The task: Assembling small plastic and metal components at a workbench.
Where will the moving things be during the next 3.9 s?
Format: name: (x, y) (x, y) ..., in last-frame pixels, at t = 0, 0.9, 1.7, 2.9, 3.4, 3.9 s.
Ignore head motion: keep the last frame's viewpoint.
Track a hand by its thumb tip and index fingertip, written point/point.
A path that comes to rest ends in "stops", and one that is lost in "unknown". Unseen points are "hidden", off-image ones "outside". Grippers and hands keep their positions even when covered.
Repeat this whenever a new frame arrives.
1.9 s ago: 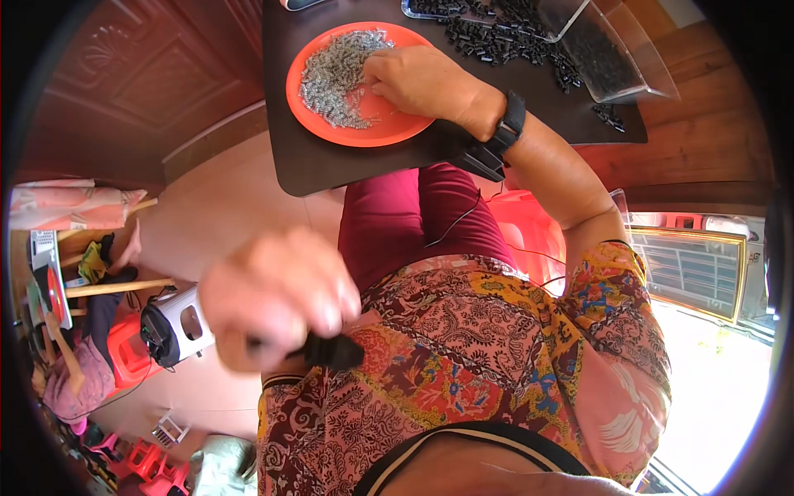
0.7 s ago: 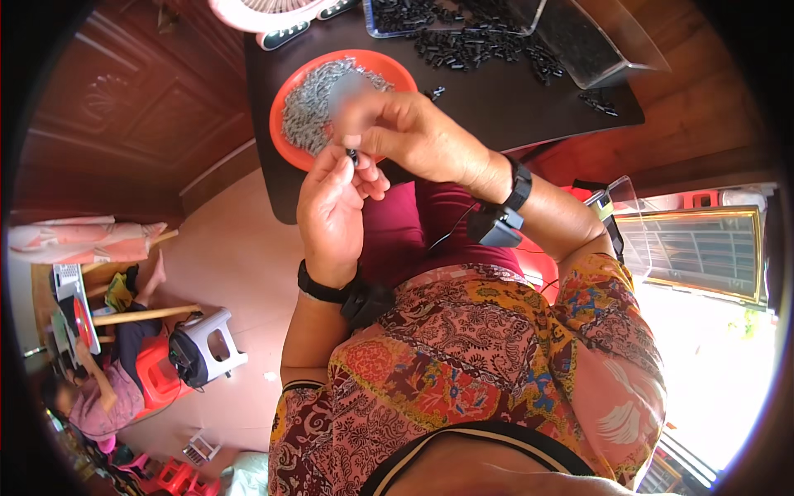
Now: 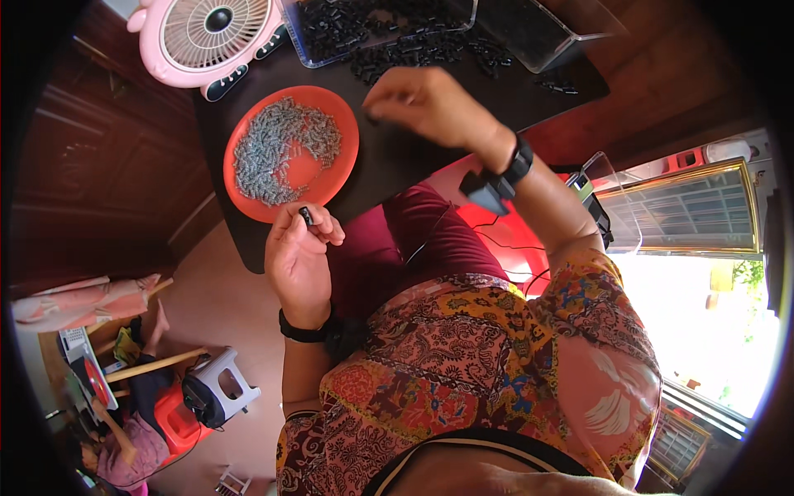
small black plastic housing: (306, 216) (322, 216) (330, 216) (352, 217) (369, 219) (375, 221)
left hand: (296, 219)/(314, 215) (311, 217)/(329, 218) (321, 216)/(338, 218) (342, 216)/(357, 222) (359, 216)/(374, 223) (366, 219)/(381, 226)
right hand: (378, 113)/(372, 105) (390, 107)/(386, 98) (413, 69)/(393, 62) (475, 98)/(471, 89) (451, 115)/(447, 103) (405, 148)/(401, 139)

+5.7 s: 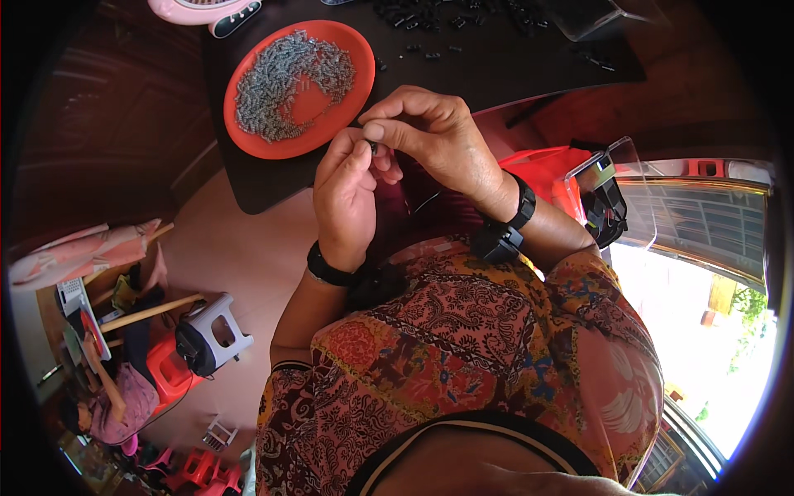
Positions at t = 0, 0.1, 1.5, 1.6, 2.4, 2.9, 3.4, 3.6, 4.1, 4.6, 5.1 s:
left hand: (356, 137)/(377, 148) (356, 142)/(377, 148) (365, 155)/(390, 156) (366, 156)/(391, 157) (420, 402)/(423, 349) (421, 425)/(431, 379) (459, 429)/(517, 396) (474, 429)/(546, 398) (461, 452)/(538, 456) (447, 344)/(485, 333) (405, 221)/(401, 217)
right hand: (372, 132)/(366, 123) (372, 144)/(368, 120) outside outside (513, 14)/(514, 7) (494, 29)/(494, 22) (479, 32)/(480, 23) (473, 34)/(474, 25) (477, 31)/(474, 23) (466, 26)/(462, 17) (458, 32)/(454, 20)

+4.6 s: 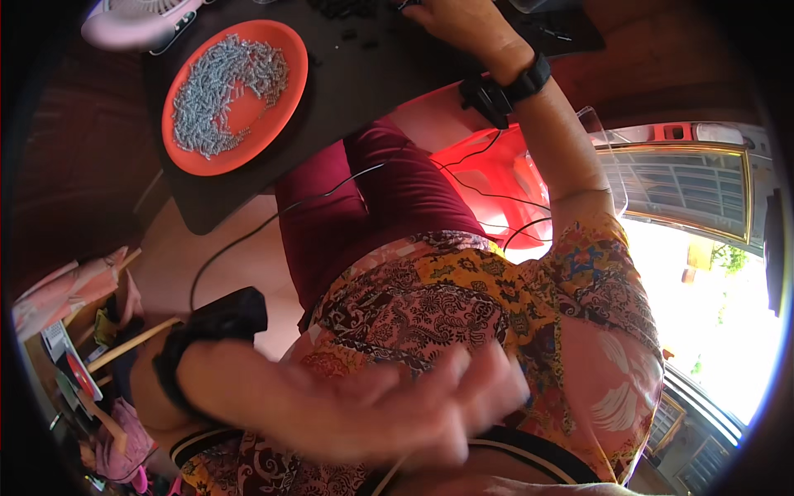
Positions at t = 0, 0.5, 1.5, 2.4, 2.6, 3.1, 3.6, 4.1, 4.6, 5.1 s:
small black plastic housing: hidden hidden hidden (406, 25) (380, 81) (377, 88) (347, 117) (320, 148) (296, 177) (256, 180)
left hand: (412, 353)/(450, 339) (366, 216)/(362, 211) (356, 189)/(349, 192) (382, 137)/(390, 110) (357, 81)/(376, 77) (364, 81)/(378, 84) (404, 135)/(404, 118) (358, 182)/(361, 172) (288, 179)/(302, 179) (243, 181)/(267, 177)
right hand: (413, 7)/outside (406, 13)/(401, 2) (400, 6)/outside (420, 24)/(400, 12) (395, 74)/(373, 64) (378, 101)/(369, 77) (335, 258)/(308, 193) (322, 263)/(298, 211) (291, 76)/(286, 72) (267, 97)/(265, 92)

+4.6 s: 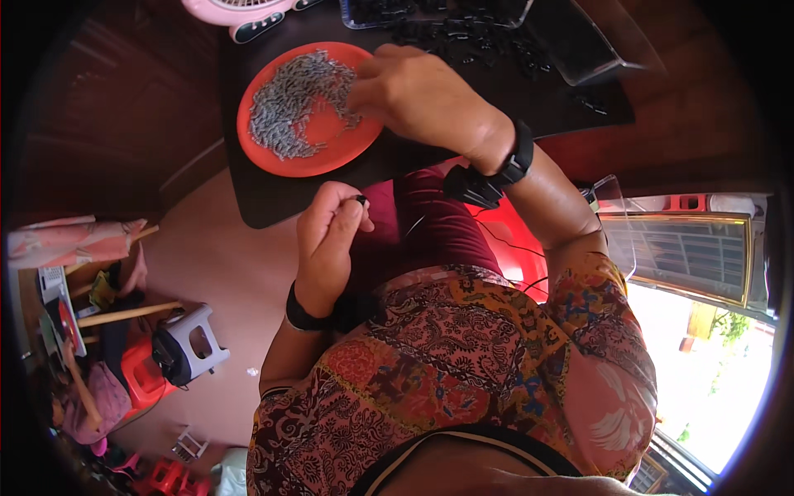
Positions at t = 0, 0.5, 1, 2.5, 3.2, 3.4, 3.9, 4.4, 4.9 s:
small black plastic housing: (361, 201) (325, 195) (359, 162) (385, 172) (381, 187) (388, 183) (401, 157) (397, 165) (401, 178)
small black plastic cap: hidden hidden hidden hidden hidden hidden (415, 128) (397, 147) (399, 162)
left hand: (355, 201)/(364, 203) (313, 193)/(334, 194) (348, 160)/(368, 164) (368, 167)/(387, 169) (368, 189)/(388, 189) (376, 182)/(395, 184) (388, 154)/(407, 158) (383, 164)/(403, 167) (384, 171)/(405, 175)
right hand: (370, 108)/(366, 103) (342, 120)/(340, 116) (360, 129)/(350, 127) (391, 194)/(380, 158) (480, 77)/(477, 67) (469, 86)/(466, 74) (423, 119)/(408, 113) (407, 138)/(391, 144) (411, 164)/(396, 154)

